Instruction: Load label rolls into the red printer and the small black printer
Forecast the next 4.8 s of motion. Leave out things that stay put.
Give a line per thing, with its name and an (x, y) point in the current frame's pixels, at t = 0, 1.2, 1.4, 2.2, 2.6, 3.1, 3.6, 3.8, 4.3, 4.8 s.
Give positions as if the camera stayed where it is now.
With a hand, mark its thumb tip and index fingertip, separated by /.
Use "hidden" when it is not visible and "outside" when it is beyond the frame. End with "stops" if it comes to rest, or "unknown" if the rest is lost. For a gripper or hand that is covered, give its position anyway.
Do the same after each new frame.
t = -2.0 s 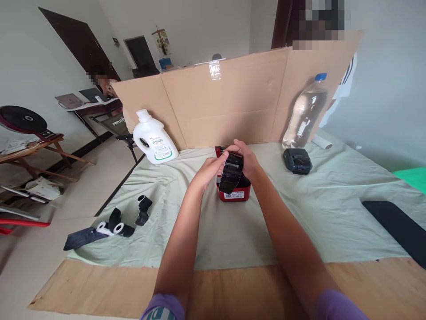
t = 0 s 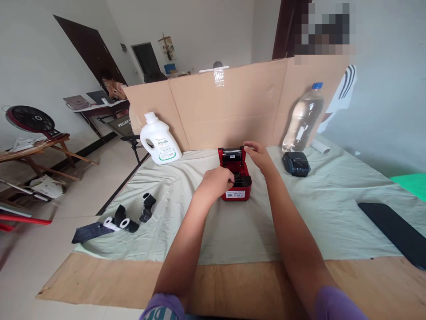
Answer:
left hand: (228, 183)/(234, 187) (223, 175)/(222, 164) (223, 176)/(221, 165) (223, 178)/(221, 165) (223, 178)/(221, 166) (223, 176)/(221, 166) (222, 173)/(221, 166) (222, 175)/(221, 166) stops
right hand: (245, 147)/(243, 144) (246, 172)/(243, 159) (246, 173)/(243, 160) (246, 173)/(245, 160) (247, 173)/(246, 162) (248, 172)/(246, 164) (249, 170)/(246, 164) (249, 171)/(246, 164) (248, 174)/(244, 163) (248, 175)/(244, 164)

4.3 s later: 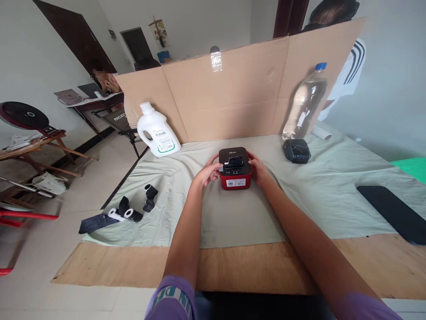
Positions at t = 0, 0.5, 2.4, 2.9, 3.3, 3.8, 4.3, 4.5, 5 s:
red label printer with black lid: (235, 169) (235, 169) (165, 157) stops
small black printer: (296, 150) (296, 150) (296, 150) (296, 150) (293, 149) (240, 163) (232, 171) stops
right hand: (248, 161)/(244, 151) (248, 162)/(245, 152) (173, 163)/(177, 151) (291, 156)/(303, 145) (286, 155)/(305, 145) (236, 173)/(252, 154) (227, 177)/(243, 161) (241, 168)/(245, 159) (245, 168)/(241, 163)

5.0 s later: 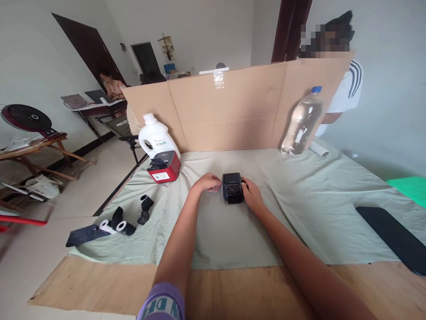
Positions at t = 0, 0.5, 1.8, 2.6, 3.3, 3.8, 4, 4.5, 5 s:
black label roll: hidden hidden hidden hidden (232, 183) (233, 180) (233, 178) (222, 172) (172, 190)
left hand: (221, 186)/(222, 185) (223, 186)/(222, 188) (225, 185)/(218, 186) (223, 184)/(222, 184) (223, 175)/(225, 175) (229, 177)/(232, 175) (230, 184)/(232, 179) (221, 177)/(217, 172) (177, 188)/(171, 191)

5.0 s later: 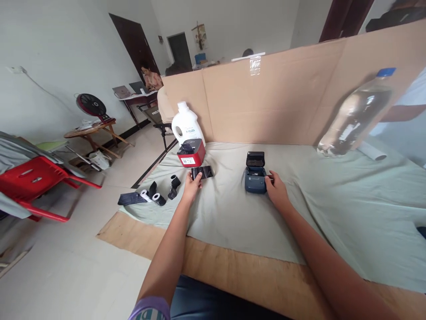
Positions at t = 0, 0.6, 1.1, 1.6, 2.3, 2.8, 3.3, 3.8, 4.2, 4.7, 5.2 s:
black label roll: (198, 173) (192, 176) (191, 177) (192, 181) stops
black label roll: (175, 181) (175, 181) (175, 181) (181, 178) (192, 173) (235, 184) (255, 171) (254, 172) hidden hidden hidden
left hand: (202, 173)/(197, 175) (197, 179)/(192, 171) (195, 180)/(192, 172) (190, 182)/(180, 173) (189, 169)/(185, 163) (236, 185)/(227, 172) (256, 191)/(259, 181) (255, 193)/(259, 180) (255, 193)/(259, 181) (254, 192)/(259, 182) (252, 194)/(252, 177)
right hand: (267, 177)/(268, 171) (266, 177)/(269, 170) (266, 176)/(268, 171) (266, 177)/(268, 171) (257, 173)/(257, 168) (240, 178)/(234, 179) (260, 166)/(254, 164) (259, 168)/(259, 160) (257, 166)/(254, 164) (256, 174)/(255, 165) (257, 165)/(255, 164)

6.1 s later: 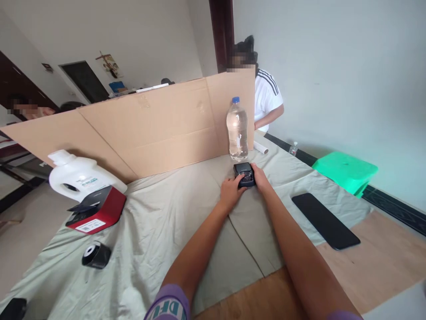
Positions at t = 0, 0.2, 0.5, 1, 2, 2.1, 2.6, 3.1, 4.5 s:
red label printer with black lid: (97, 211) (97, 211) (97, 211) (93, 212) (170, 206) (170, 205) (169, 206) stops
left hand: (245, 189)/(243, 175) (226, 192)/(226, 175) (85, 207)/(81, 198) (77, 219)/(75, 214) (157, 218)/(156, 204) (157, 219)/(156, 204) (165, 224)/(154, 207) (158, 228)/(159, 210) (158, 220)/(159, 212)
right hand: (253, 162)/(245, 169) (251, 159)/(249, 160) (195, 184)/(195, 174) (88, 229)/(107, 194) (169, 221)/(185, 190) (169, 222)/(185, 190) (170, 222)/(187, 190) (171, 222)/(185, 191) (173, 220)/(187, 191)

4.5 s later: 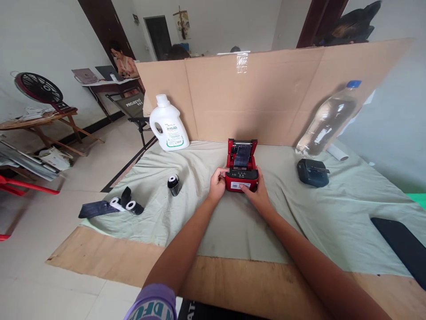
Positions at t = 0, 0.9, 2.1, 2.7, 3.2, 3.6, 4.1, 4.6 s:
black label roll: (242, 162) (240, 163) (220, 159) (212, 161) (188, 155) (182, 157) stops
left hand: (224, 179)/(228, 174) (223, 180)/(229, 172) (212, 157)/(210, 157) (214, 166)/(214, 161) (197, 158)/(189, 155) (190, 152)/(186, 153) (186, 150)/(184, 150) (192, 156)/(182, 150)
right hand: (241, 185)/(257, 166) (241, 163)/(236, 163) (222, 159)/(223, 157) (215, 162)/(213, 160) (222, 157)/(219, 157) (224, 156)/(221, 155) stops

